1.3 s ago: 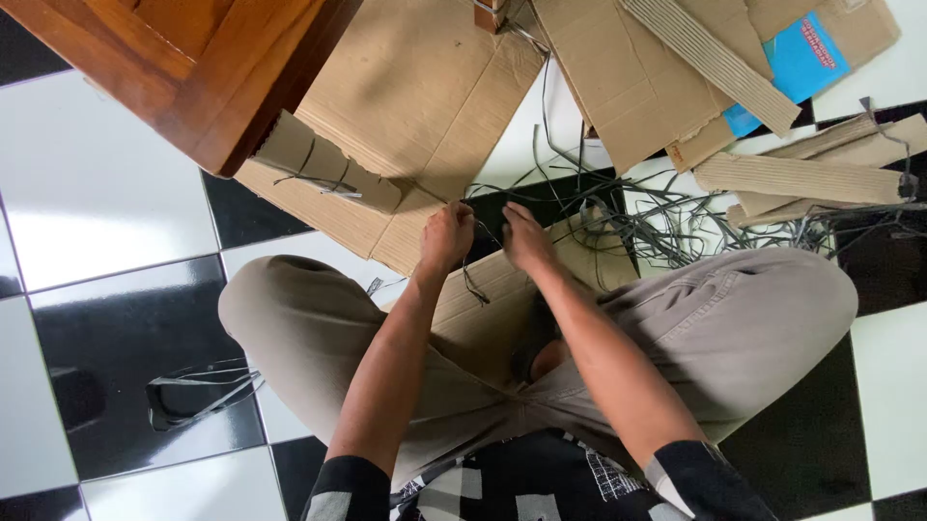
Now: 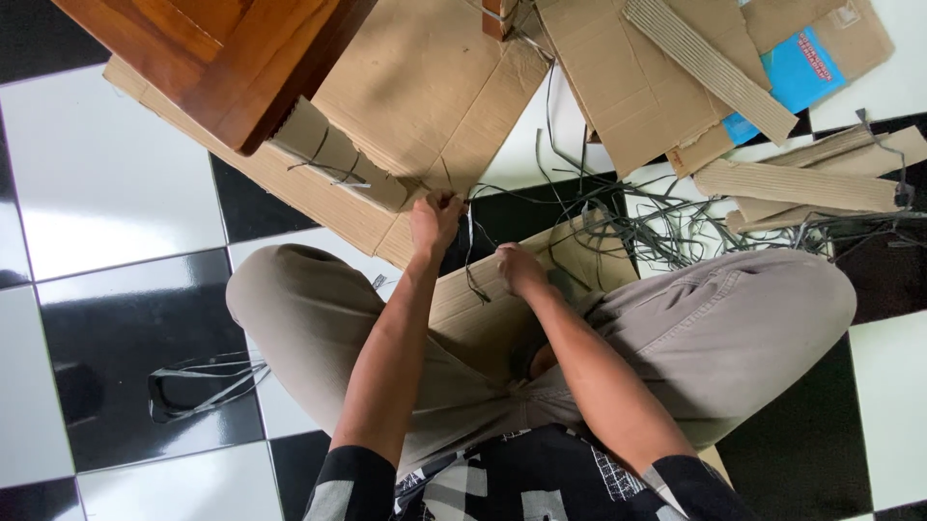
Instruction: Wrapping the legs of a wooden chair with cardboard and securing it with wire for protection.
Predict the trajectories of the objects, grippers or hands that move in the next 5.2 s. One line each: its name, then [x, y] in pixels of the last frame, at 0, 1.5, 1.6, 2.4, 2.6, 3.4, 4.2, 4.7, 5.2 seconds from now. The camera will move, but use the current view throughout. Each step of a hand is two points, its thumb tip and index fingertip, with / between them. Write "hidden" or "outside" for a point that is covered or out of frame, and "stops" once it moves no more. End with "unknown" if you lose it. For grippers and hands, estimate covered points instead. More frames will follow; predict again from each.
black tying strand: [469, 232] [474, 222] [478, 223] [451, 228] [448, 232] [446, 235] [456, 228] stops
tangled bundle of black ties: [681, 229] [681, 229] [681, 229] [681, 229] [681, 229] [701, 245] [697, 228] [694, 241] [700, 248]
left hand: [461, 198]/[460, 209] [468, 231]/[468, 227] [460, 231]/[461, 228] [478, 228]/[480, 223] [475, 231]/[478, 226] [480, 232]/[481, 227] [491, 214]/[489, 214] [486, 220]/[489, 214] [482, 221]/[482, 216]
right hand: [502, 275]/[499, 259] [534, 157]/[540, 167] [550, 134]/[555, 147] [553, 236]/[547, 229] [551, 241]/[546, 222] [580, 243]/[587, 226] [552, 190]/[541, 184] [574, 225]/[563, 223] [543, 249]/[545, 239]

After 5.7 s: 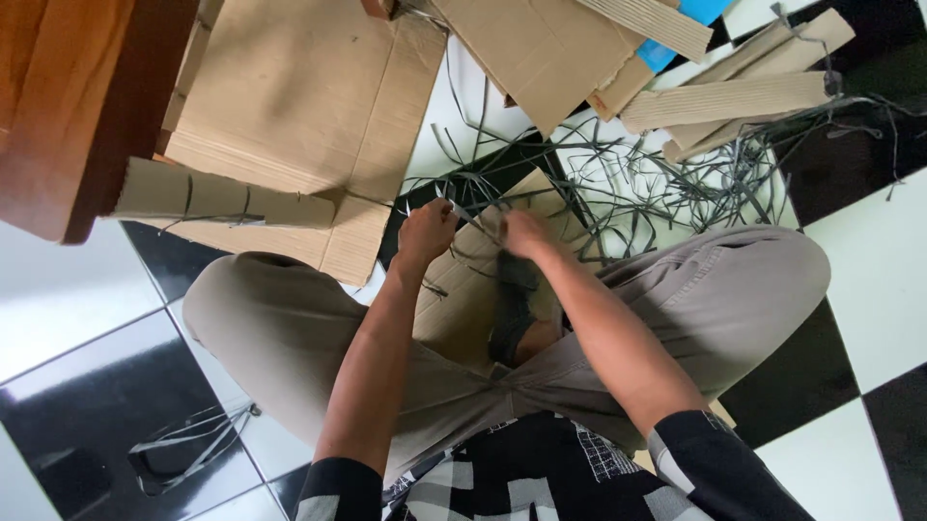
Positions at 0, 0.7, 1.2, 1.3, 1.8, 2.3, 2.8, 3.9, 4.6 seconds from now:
black tying strand: [437, 220] [435, 224] [427, 216] [425, 222] [415, 236] [415, 236] hidden [366, 207] [412, 180]
tangled bundle of black ties: [674, 185] [636, 201] [598, 205] [599, 209] [633, 222] [639, 218] [686, 196] [588, 161] [588, 161]
left hand: [449, 216]/[451, 210] [454, 229]/[451, 217] [477, 222]/[472, 218] [485, 240]/[480, 226] [481, 247]/[471, 214] [501, 247]/[488, 209] [567, 279]/[568, 249] [362, 203]/[356, 190] [391, 180]/[405, 188]
right hand: [507, 240]/[508, 231] [478, 250]/[489, 235] [524, 272]/[528, 281] [538, 279]/[545, 283] [627, 219]/[664, 229] [613, 236]/[647, 227] [759, 153]/[753, 149] [421, 214]/[428, 209] [390, 104]/[379, 108]

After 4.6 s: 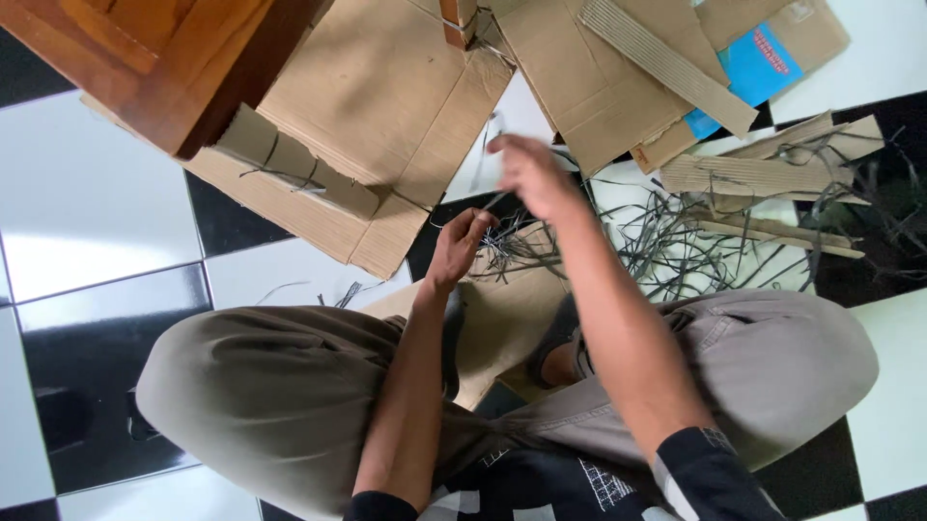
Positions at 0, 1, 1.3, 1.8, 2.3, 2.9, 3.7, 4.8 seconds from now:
black tying strand: [490, 210] [477, 243] [464, 231] [404, 240] [416, 249] [442, 214] [411, 196] [406, 206]
left hand: [487, 214]/[496, 222] [474, 250]/[472, 246] [460, 244]/[457, 239] [388, 247]/[392, 251] [343, 281]/[349, 285] [357, 249]/[359, 239] [331, 204]/[341, 199] [360, 251]/[365, 252]
right hand: [503, 143]/[489, 143] [486, 227]/[483, 223] [470, 215]/[469, 214] [406, 267]/[397, 260] [433, 256]/[443, 257] [474, 185]/[482, 193] [386, 188]/[387, 187] [400, 204]/[412, 212]

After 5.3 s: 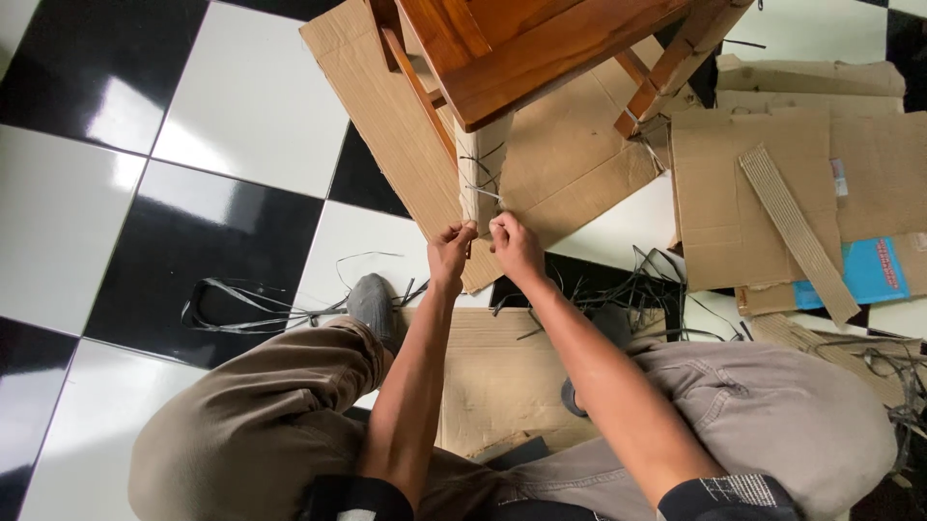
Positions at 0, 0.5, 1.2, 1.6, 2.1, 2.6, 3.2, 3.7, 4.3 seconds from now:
black tying strand: [482, 227] [480, 230] [481, 224] [481, 223] [470, 218] [475, 219] [481, 219] [475, 218] [478, 203]
left hand: [475, 224]/[473, 227] [481, 226]/[480, 229] [487, 237]/[486, 232] [480, 240]/[478, 231] [460, 225]/[462, 217] [463, 219]/[473, 211] [479, 230]/[478, 217] [465, 224]/[463, 218] [453, 205]/[453, 204]
right hand: [496, 228]/[492, 227] [487, 242]/[486, 244] [478, 222]/[481, 220] [489, 219]/[481, 214] [482, 227]/[474, 221] [483, 228]/[482, 229] [487, 227]/[485, 223] [488, 223]/[487, 217] [500, 220]/[492, 211]

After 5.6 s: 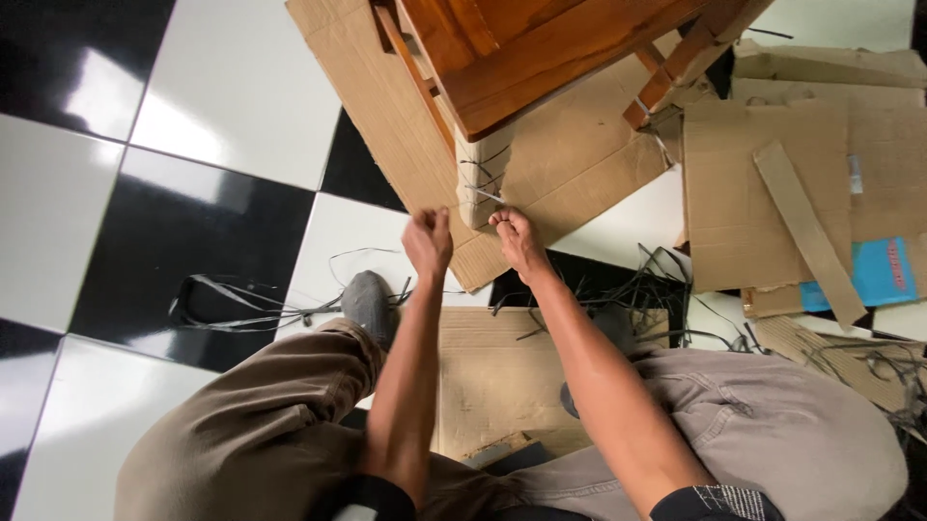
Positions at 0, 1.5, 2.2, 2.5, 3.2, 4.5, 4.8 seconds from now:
left hand: [445, 212]/[440, 225] [477, 236]/[481, 225] [476, 225]/[479, 213] [479, 208]/[481, 210] [477, 212]/[480, 213] stops
right hand: [503, 226]/[493, 220] [493, 216]/[483, 212] [490, 214]/[483, 208] stops

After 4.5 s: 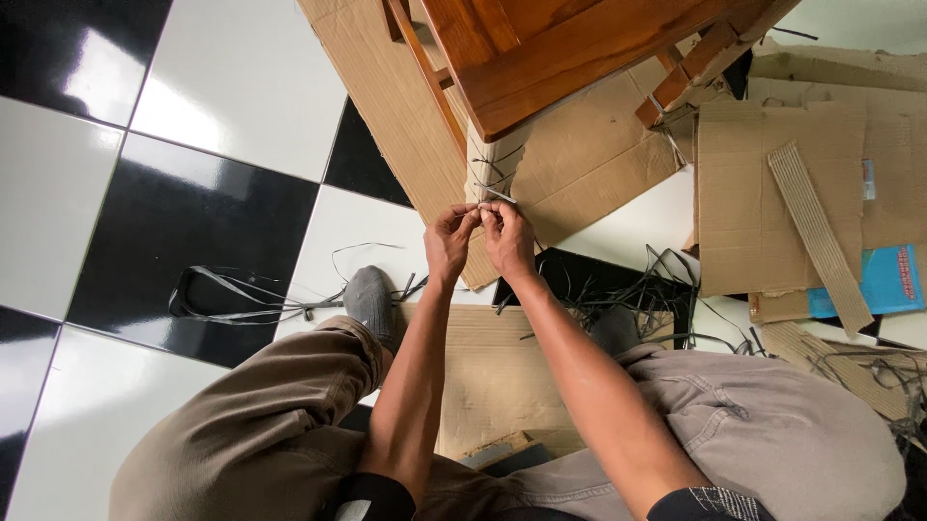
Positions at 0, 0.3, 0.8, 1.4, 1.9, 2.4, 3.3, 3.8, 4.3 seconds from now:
black tying strand: [478, 207] [477, 207] [478, 207] [474, 216] [481, 224] [483, 225] [530, 235] [520, 276] [511, 288]
left hand: [477, 213]/[476, 207] [476, 214]/[475, 209] [468, 209]/[468, 205] [461, 202]/[461, 200] [482, 213]/[484, 217] [481, 212]/[485, 215] [485, 274]/[484, 273] [487, 285]/[487, 282] [493, 291]/[494, 285]
right hand: [485, 214]/[482, 211] [484, 215]/[482, 212] [485, 218]/[486, 214] [485, 227]/[484, 227] [484, 240]/[485, 241] [479, 240]/[483, 244] [571, 251]/[571, 251] [546, 276]/[545, 274] [529, 288]/[525, 282]

